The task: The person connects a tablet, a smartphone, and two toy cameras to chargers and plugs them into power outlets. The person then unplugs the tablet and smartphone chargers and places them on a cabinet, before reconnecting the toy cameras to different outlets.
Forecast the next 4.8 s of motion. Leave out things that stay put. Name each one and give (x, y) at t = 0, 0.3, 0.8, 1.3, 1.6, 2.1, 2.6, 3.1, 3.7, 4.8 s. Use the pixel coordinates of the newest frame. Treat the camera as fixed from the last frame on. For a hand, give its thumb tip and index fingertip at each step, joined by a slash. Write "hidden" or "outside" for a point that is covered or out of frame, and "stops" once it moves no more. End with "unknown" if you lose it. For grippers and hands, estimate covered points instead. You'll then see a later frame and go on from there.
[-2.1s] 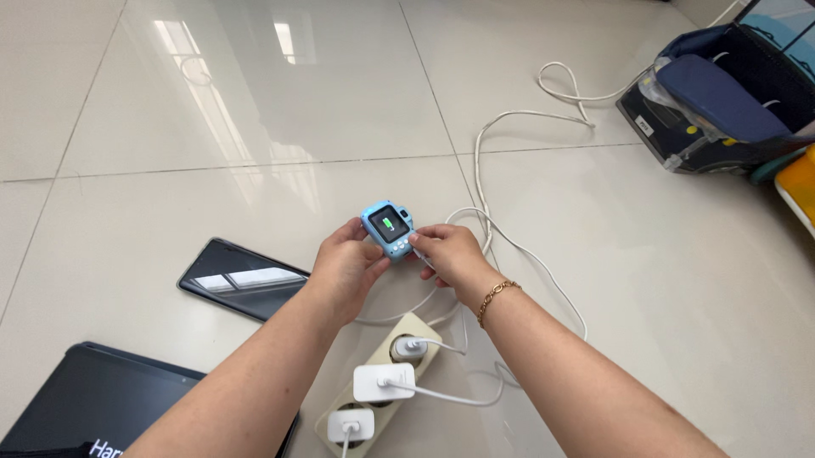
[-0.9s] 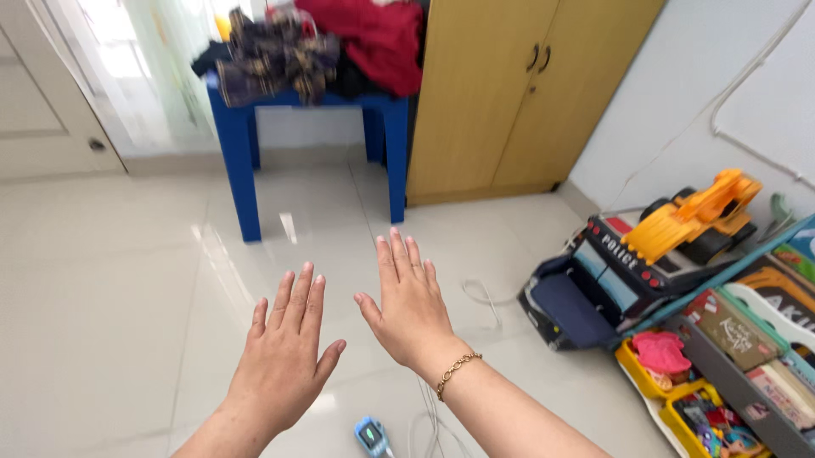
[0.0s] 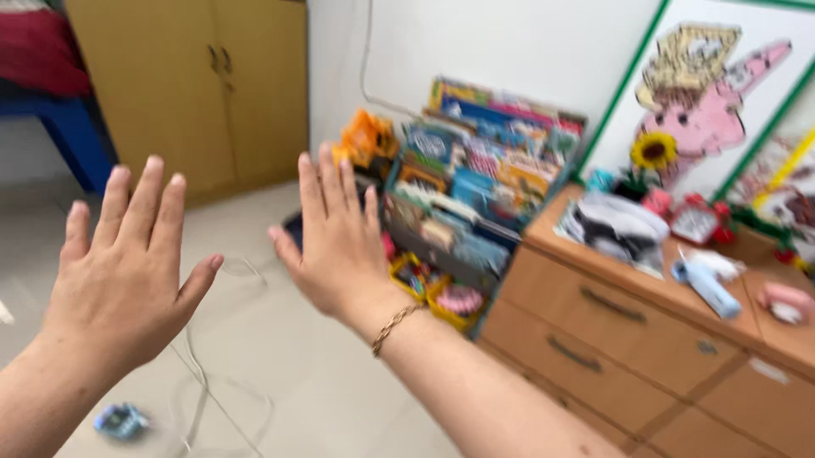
light blue handheld fan: (704, 285) (704, 285) (704, 285) (704, 285) (704, 285) (704, 285) (715, 310) outside hidden hidden
white charger with cable: (713, 265) (713, 265) (713, 265) (713, 265) (713, 265) (713, 265) (711, 277) outside hidden hidden
left hand: (212, 260)/(165, 182) (330, 260)/(311, 187) (660, 138)/(653, 42) outside (784, 225)/(781, 169) (681, 314)/(685, 273) (671, 319)/(693, 308) (780, 257)/(779, 247) unknown
right hand: (275, 235)/(310, 159) (368, 229)/(405, 156) (719, 142)/(779, 64) outside outside (740, 305)/(745, 269) (704, 310)/(687, 276) outside/(803, 255) unknown

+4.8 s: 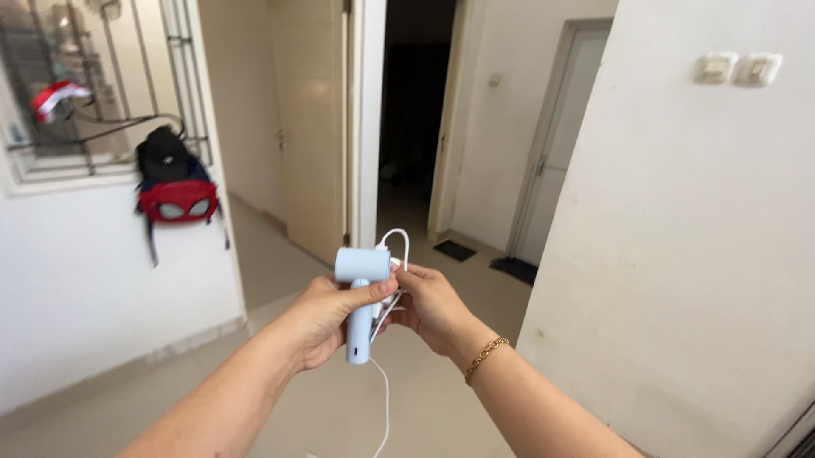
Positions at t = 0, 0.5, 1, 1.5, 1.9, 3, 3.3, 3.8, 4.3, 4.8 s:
light blue handheld fan: (362, 295) (346, 179) (287, 138) (291, 128) (303, 123) (238, 100) (214, 95) (170, 87) (127, 85) (74, 77)
white charger with cable: (390, 286) (362, 173) (304, 131) (302, 125) (310, 118) (246, 96) (223, 94) (179, 84) (135, 82) (80, 75)
left hand: (390, 279)/(387, 284) (364, 164)/(358, 174) (299, 123)/(292, 131) (295, 111)/(296, 124) (301, 114)/(307, 118) (240, 94)/(241, 98) (218, 90)/(217, 93) (176, 85)/(172, 86) (132, 84)/(125, 83) (81, 77)/(74, 76)
right hand: (393, 264)/(373, 278) (416, 184)/(410, 191) (413, 162)/(413, 169) (396, 140)/(395, 143) (335, 114)/(332, 112) (253, 106)/(253, 106) (228, 104)/(229, 103) (191, 95)/(190, 95) (147, 90)/(147, 91) (95, 87)/(94, 87)

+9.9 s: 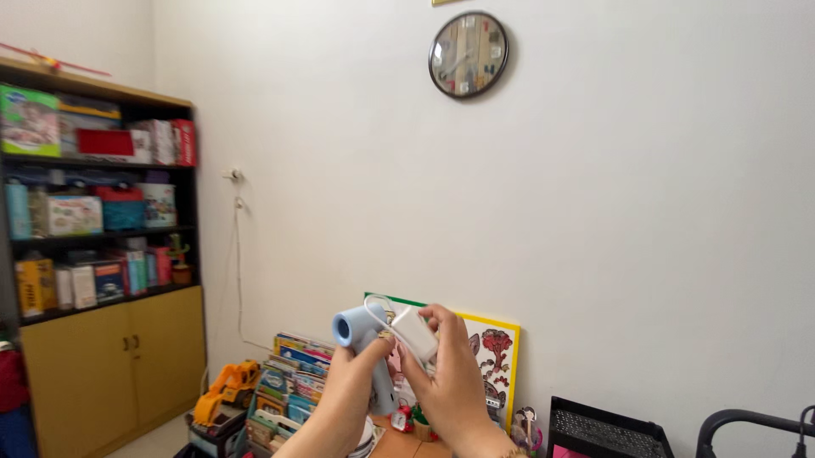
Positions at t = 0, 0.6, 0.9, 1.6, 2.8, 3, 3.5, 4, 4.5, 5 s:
light blue handheld fan: (364, 341) (353, 280) (366, 297) (395, 451) (400, 415) (400, 415) hidden hidden hidden hidden
white charger with cable: (414, 335) (378, 273) (399, 293) (436, 449) outside (475, 430) outside hidden hidden hidden
pink toy camera: hidden hidden hidden outside (426, 441) (450, 408) (545, 411) hidden hidden hidden
left hand: (386, 338)/(386, 336) (357, 274)/(353, 279) (374, 306)/(370, 308) outside (430, 452)/(430, 445) (454, 415)/(462, 419) (543, 404)/(576, 422) unknown
right hand: (403, 347)/(426, 311) (370, 278)/(383, 267) (398, 292)/(401, 294) (442, 444)/(437, 452) outside (478, 433)/(476, 436) outside unknown

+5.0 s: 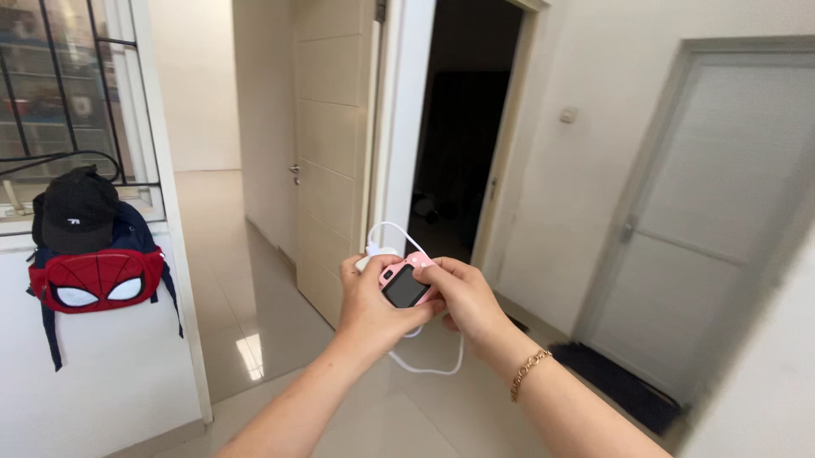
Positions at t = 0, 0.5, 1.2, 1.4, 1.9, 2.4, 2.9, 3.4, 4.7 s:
white charger with cable: (378, 258) (335, 170) (301, 135) (271, 136) (230, 123) (197, 114) (144, 95) (126, 106) outside
pink toy camera: (407, 284) (343, 192) (305, 152) (280, 150) (239, 137) (206, 127) (147, 105) (122, 97) outside
left hand: (438, 307)/(398, 263) (350, 202)/(344, 176) (309, 159)/(306, 142) (285, 156)/(281, 141) (241, 142)/(239, 129) (208, 132)/(204, 120) (154, 110)/(145, 99) (127, 101)/(122, 92) outside
right hand: (423, 271)/(418, 282) (372, 180)/(366, 187) (324, 144)/(320, 144) (298, 143)/(295, 145) (253, 133)/(253, 135) (217, 124)/(217, 126) (165, 97)/(161, 95) (123, 100)/(118, 100) outside

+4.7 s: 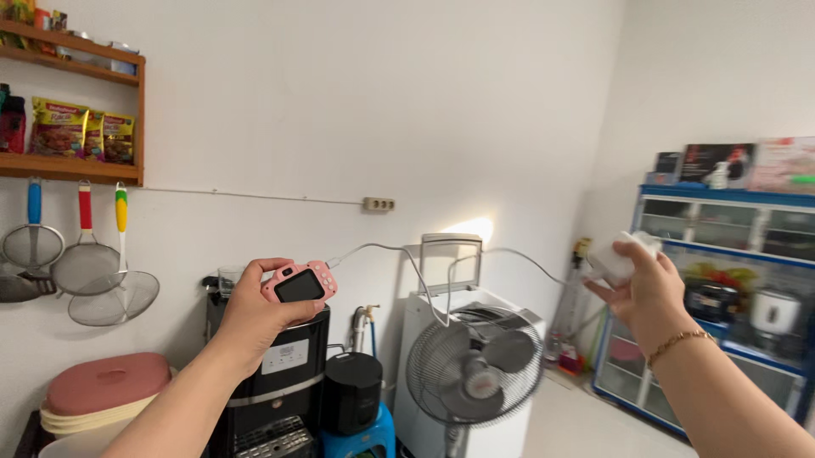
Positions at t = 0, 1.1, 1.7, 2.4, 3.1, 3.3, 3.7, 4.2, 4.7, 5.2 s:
white charger with cable: (620, 260) (402, 204) (398, 198) (381, 197) stops
pink toy camera: (299, 285) (346, 218) (364, 212) (355, 213) (357, 207) (360, 204) stops
left hand: (316, 307)/(293, 264) (350, 227)/(341, 210) (368, 218)/(361, 205) (359, 218)/(352, 205) (361, 213)/(352, 200) (364, 211)/(355, 197) (363, 206)/(357, 194) (362, 208)/(359, 198) stops
right hand: (609, 246)/(621, 248) (403, 209)/(411, 204) (399, 202)/(405, 198) (381, 203)/(385, 198) (380, 200)/(382, 203) (373, 206)/(374, 206) stops

